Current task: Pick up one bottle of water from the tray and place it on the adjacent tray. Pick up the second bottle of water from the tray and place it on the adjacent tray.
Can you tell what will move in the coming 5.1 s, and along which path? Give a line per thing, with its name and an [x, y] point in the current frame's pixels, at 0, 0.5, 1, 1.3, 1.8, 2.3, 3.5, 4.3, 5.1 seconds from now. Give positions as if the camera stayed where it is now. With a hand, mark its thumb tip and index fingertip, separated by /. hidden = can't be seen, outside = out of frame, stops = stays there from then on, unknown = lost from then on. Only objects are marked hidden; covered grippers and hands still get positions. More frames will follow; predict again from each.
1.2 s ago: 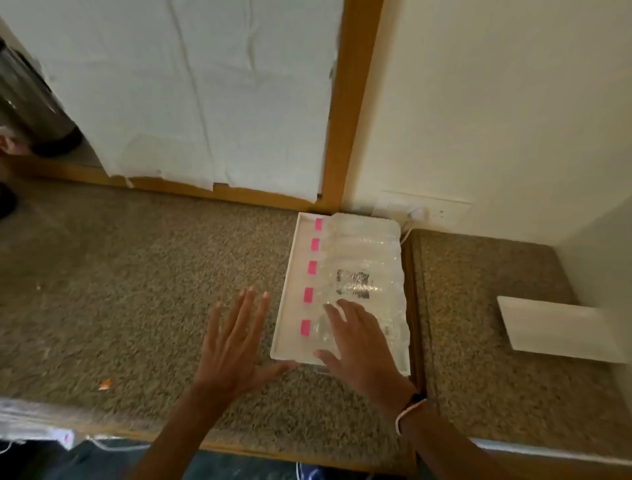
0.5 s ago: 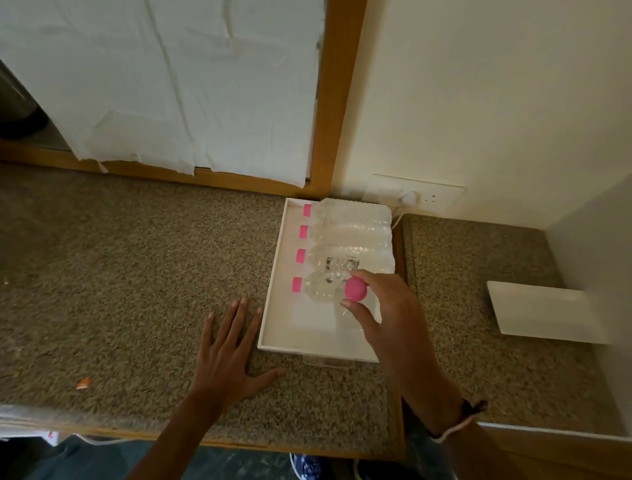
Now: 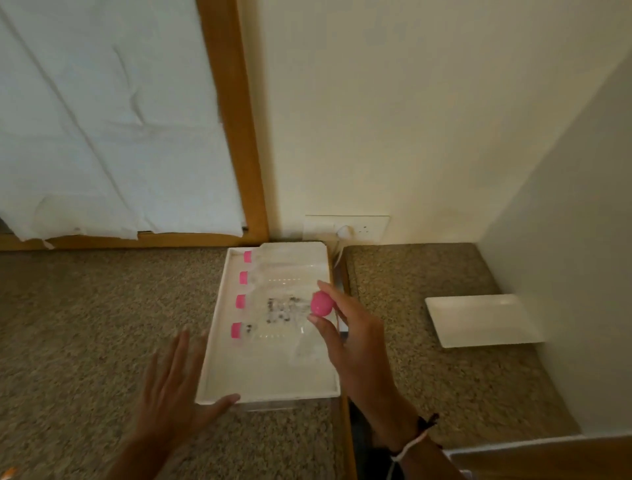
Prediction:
clear water bottle with pink cap: [314, 315] [458, 290] [493, 293] [481, 302] stops
clear water bottle with pink cap: [280, 329] [280, 329] [280, 329] [280, 329] [280, 329] [280, 329] [277, 320] [280, 329] [491, 241]
left hand: [234, 395]/[200, 336] [413, 346]/[369, 286] [444, 358]/[405, 314] [439, 360]/[402, 316] [444, 355]/[403, 314] [401, 352]/[360, 298] [226, 417]/[198, 359] [233, 403]/[201, 338] [420, 350]/[383, 288]
right hand: [311, 314]/[321, 279] [472, 275]/[478, 246] [503, 288]/[508, 267] [495, 293]/[497, 275] [490, 296]/[497, 275] [429, 299]/[447, 264] [236, 339]/[234, 320] [273, 321]/[282, 295] [526, 231]/[540, 212]

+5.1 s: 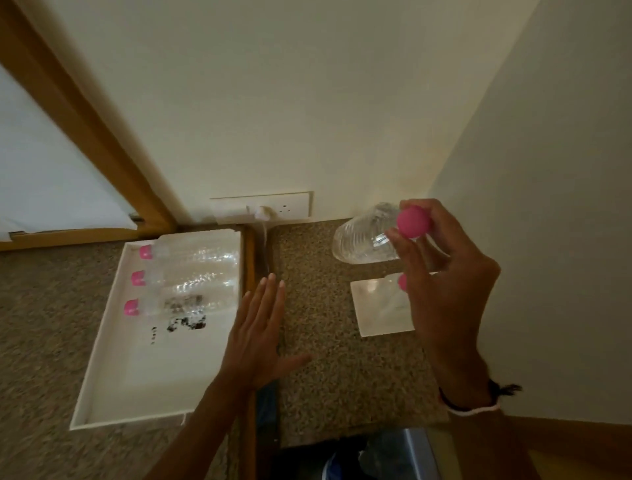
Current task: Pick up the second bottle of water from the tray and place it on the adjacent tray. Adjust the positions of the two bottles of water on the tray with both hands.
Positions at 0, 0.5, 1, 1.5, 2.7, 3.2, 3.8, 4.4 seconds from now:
clear water bottle with pink cap: [393, 294] [393, 294] [393, 294] [393, 294] [360, 295] [339, 295] stops
clear water bottle with pink cap: [373, 235] [447, 262] [445, 283] [448, 285] [414, 286] [397, 286] stops
small white rectangular tray: [405, 303] [405, 303] [405, 303] [405, 303] [383, 304] [368, 302] stops
left hand: [316, 353]/[282, 284] [362, 352]/[326, 296] [363, 352]/[330, 300] [361, 341]/[330, 297] [338, 312]/[330, 286] [321, 308]/[314, 287] [347, 321]/[328, 285] [342, 319]/[323, 285]
right hand: [394, 229]/[414, 202] [462, 250]/[469, 226] [461, 275]/[466, 251] [448, 286]/[471, 250] [427, 322]/[439, 303] [409, 318]/[420, 297] [386, 314]/[392, 278] [393, 313]/[397, 277]

